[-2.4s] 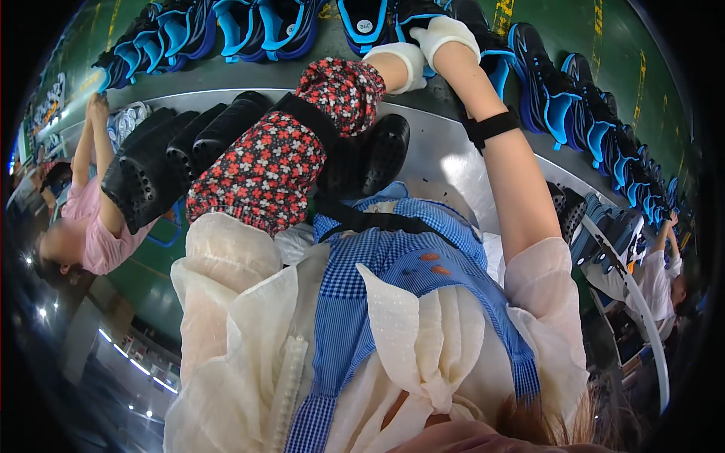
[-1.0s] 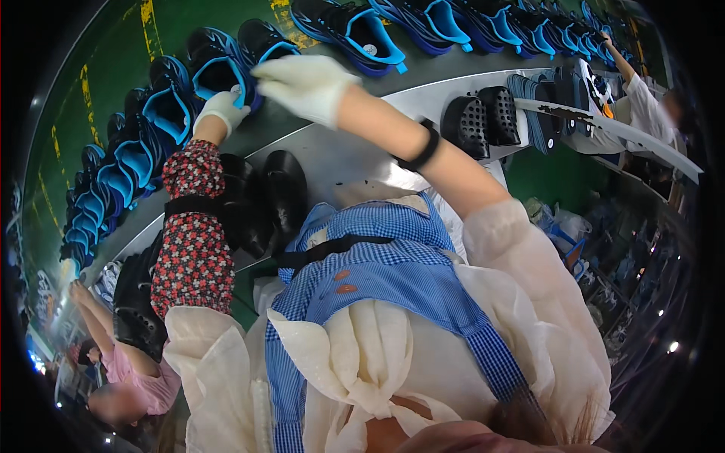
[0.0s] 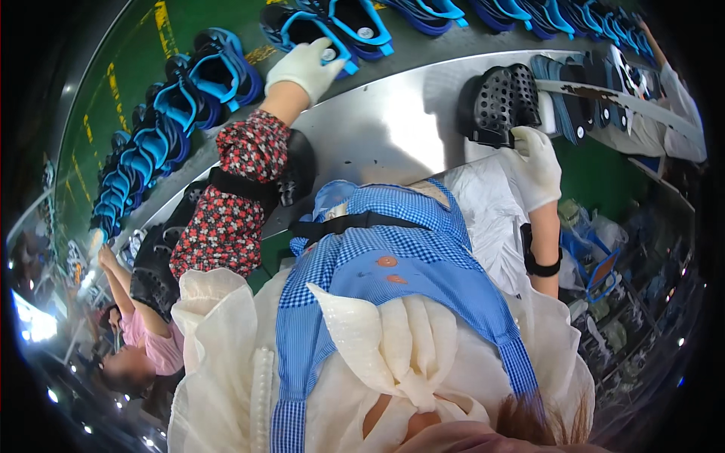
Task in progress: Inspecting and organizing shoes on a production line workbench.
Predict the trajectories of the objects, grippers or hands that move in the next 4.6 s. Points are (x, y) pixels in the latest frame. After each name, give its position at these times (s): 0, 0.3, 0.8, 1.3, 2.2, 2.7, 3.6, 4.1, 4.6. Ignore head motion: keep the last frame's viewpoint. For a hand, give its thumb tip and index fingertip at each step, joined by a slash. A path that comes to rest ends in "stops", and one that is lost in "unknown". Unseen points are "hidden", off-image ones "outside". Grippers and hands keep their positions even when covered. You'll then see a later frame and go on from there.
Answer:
black and blue sneaker: (299, 34) (300, 33) (300, 33) (295, 39) (286, 45) (269, 45) (269, 66) stops
black and blue sneaker: (357, 25) (357, 25) (357, 25) (357, 25) (357, 25) (357, 25) (357, 25) (313, 30) (313, 31)
black perforated shoe insert: (496, 102) (375, 91) (341, 80) hidden hidden hidden hidden hidden hidden
black perforated shoe insert: (524, 95) (524, 95) (524, 95) (524, 95) (524, 95) (525, 95) (351, 68) (342, 40) hidden
left hand: (349, 63)/(339, 45) (350, 42)/(368, 41) (296, 40)/(307, 47) (337, 86)/(333, 68) (322, 73)/(322, 64) (295, 76)/(296, 53) (356, 54)/(367, 52) (354, 87)/(346, 56) (362, 83)/(352, 77)
right hand: (503, 150)/(512, 130) (406, 123)/(405, 90) (337, 91)/(365, 82) (310, 43)/(332, 32) (327, 57)/(326, 46) (537, 125)/(543, 113) (388, 95)/(399, 75) (360, 40)/(387, 46) (319, 44)/(334, 39)

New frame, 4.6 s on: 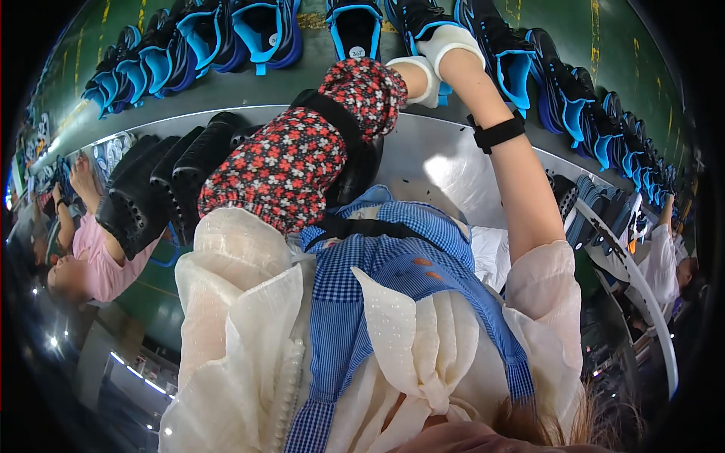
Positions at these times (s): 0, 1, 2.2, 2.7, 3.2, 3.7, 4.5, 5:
black and blue sneaker: (421, 25) (411, 59) hidden hidden hidden hidden hidden hidden
stack of black shoe inserts: hidden hidden (257, 156) (292, 149) (298, 141) (289, 179) stops
tall stack of black shoe inserts: hidden (306, 145) (340, 158) (356, 140) (350, 141) (348, 157) (348, 146) (347, 145)
short stack of black shoe inserts: (352, 169) (352, 169) hidden (380, 169) (386, 163) (376, 183) (388, 163) (394, 161)
left hand: (433, 103)/(423, 87) (293, 150)/(268, 122) (303, 153)/(257, 128) (316, 173)/(273, 134) (321, 133)/(275, 96) (345, 160)/(349, 100) (348, 147)/(351, 91) (343, 147)/(349, 92)
right hand: (416, 38)/(430, 41) (394, 137)/(394, 121) (363, 74)/(360, 61) (366, 102)/(370, 82) (395, 151)/(418, 119) (381, 168)/(395, 129) (355, 190)/(373, 142) (357, 187)/(371, 145)

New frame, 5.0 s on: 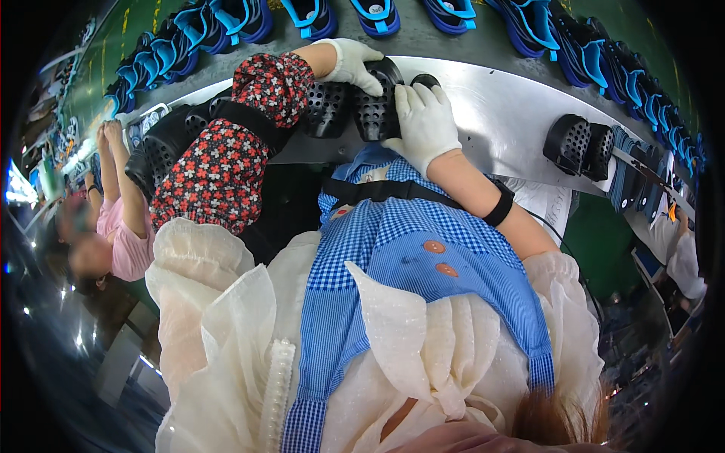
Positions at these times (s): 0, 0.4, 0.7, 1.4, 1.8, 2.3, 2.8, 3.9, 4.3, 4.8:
tall stack of black shoe inserts: (378, 102) (376, 109) (391, 112) stops
short stack of black shoe inserts: (425, 91) (421, 108) (425, 106) (434, 115) (430, 109) (438, 112) stops
left hand: (375, 95)/(377, 55) (371, 107)/(378, 61) (376, 86)/(376, 38) (446, 156)/(424, 123) (445, 159)/(429, 121) (332, 218)/(329, 209) (392, 233)/(394, 232) (333, 205)/(335, 199) (328, 180)/(330, 174) (351, 164)/(353, 160)
right hand: (391, 136)/(402, 87) (419, 116)/(440, 83) (417, 102)/(440, 73) (435, 108)/(445, 90) (434, 95)/(445, 87) (466, 73)/(468, 59) (472, 83)/(480, 52) (458, 97)/(458, 67) (461, 86)/(460, 60) (520, 149)/(515, 147)

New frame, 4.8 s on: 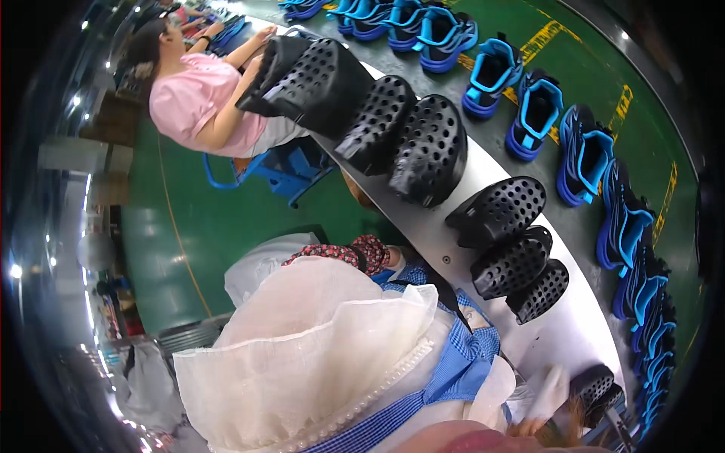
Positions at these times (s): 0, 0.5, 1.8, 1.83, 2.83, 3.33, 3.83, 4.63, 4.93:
stack of black shoe inserts: (498, 212) (498, 212) (498, 212) (498, 212) (542, 251) (561, 325) stops
tall stack of black shoe inserts: (512, 263) (512, 263) (512, 263) (512, 263) (544, 301) (565, 361) (571, 369) stops
short stack of black shoe inserts: (539, 291) (539, 291) (539, 291) (539, 291) (566, 322) (576, 371) (571, 371) (581, 377) (581, 377)
black and blue sneaker: hidden hidden hidden hidden (585, 155) (585, 155) (580, 126) (622, 202) (630, 211)
left hand: (401, 263)/(403, 262) (397, 270)/(398, 269) (435, 260)/(438, 252) (437, 254)/(442, 242) (490, 284)/(507, 233) (525, 316)/(545, 291) (586, 169)/(574, 145) (607, 240)/(601, 220) (618, 250)/(611, 221)
right hand: (557, 367)/(551, 362) (524, 381)/(520, 381) (503, 408)/(497, 412) (506, 406)/(501, 411) (556, 327)/(584, 307) (568, 374)/(593, 356) (574, 383)/(584, 374) (566, 379)/(575, 369) (570, 376)/(578, 369)

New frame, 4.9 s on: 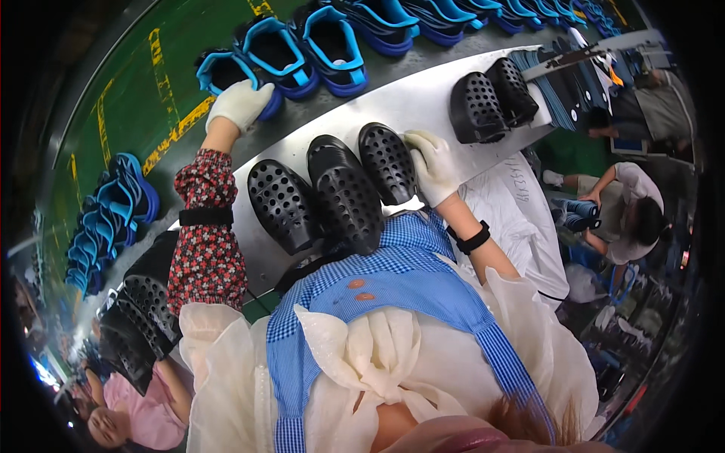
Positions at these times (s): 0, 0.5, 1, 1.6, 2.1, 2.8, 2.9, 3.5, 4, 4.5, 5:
black and blue sneaker: (232, 79) (232, 87) (224, 88) (193, 107) (193, 107) (210, 91) (209, 95) (210, 107) (212, 104) (173, 119) (169, 145)
black and blue sneaker: (278, 57) (278, 57) (278, 57) (278, 57) (278, 57) (278, 57) (278, 57) (278, 57) (278, 57) (278, 57) (230, 77)
black perforated shoe insert: (477, 108) (475, 106) (478, 105) (271, 103) (239, 112) (219, 79) (221, 85) hidden hidden hidden hidden
left hand: (274, 90)/(254, 93) (258, 106)/(242, 85) (257, 108)/(242, 90) (213, 72)/(249, 62) (186, 104)/(202, 97) (253, 105)/(252, 99) (257, 106)/(254, 105) (265, 128)/(263, 113) (268, 118)/(265, 110) (204, 132)/(190, 119) (252, 73)/(244, 78)
right hand: (416, 151)/(410, 139) (503, 130)/(502, 110) (504, 128)/(501, 108) (314, 119)/(278, 94) (230, 135)/(256, 107) (218, 84)/(242, 61) (219, 84)/(243, 62) (221, 108)/(234, 92) (214, 102)/(223, 89) (278, 87)/(284, 68) (333, 64)/(343, 49)

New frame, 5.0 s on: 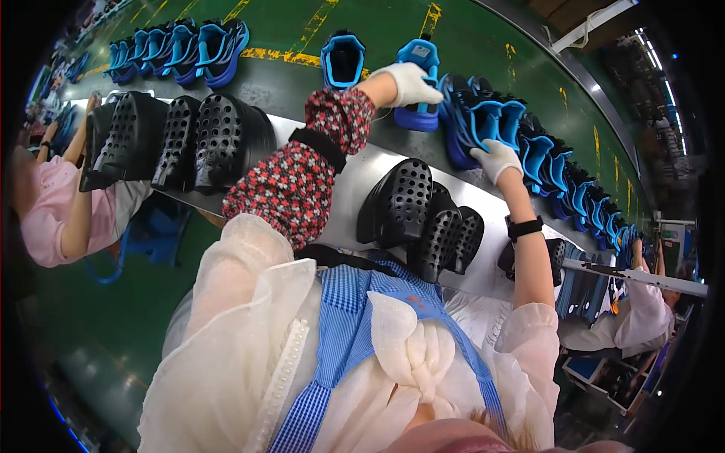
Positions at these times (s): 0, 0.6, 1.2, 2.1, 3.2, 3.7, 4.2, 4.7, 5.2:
black and blue sneaker: (417, 85) (411, 106) (420, 99) (406, 97) (376, 78) (387, 89) (376, 85) stops
black perforated shoe insert: (555, 260) (553, 264) (551, 266) hidden (391, 119) hidden hidden hidden hidden
left hand: (439, 102)/(421, 96) (416, 145)/(406, 134) (425, 147)/(416, 137) (429, 145)/(417, 135) (373, 81)/(388, 97) (406, 133)/(400, 127) (396, 142)/(396, 139) (389, 139)/(380, 133) (386, 130)/(375, 123)
right hand: (471, 148)/(481, 145) (533, 196)/(539, 184) (552, 286)/(563, 270) (574, 286)/(584, 276) (402, 134)/(423, 140) (399, 90)/(418, 96) (384, 87)/(385, 87) (387, 96)/(388, 95) (399, 107)/(403, 96)

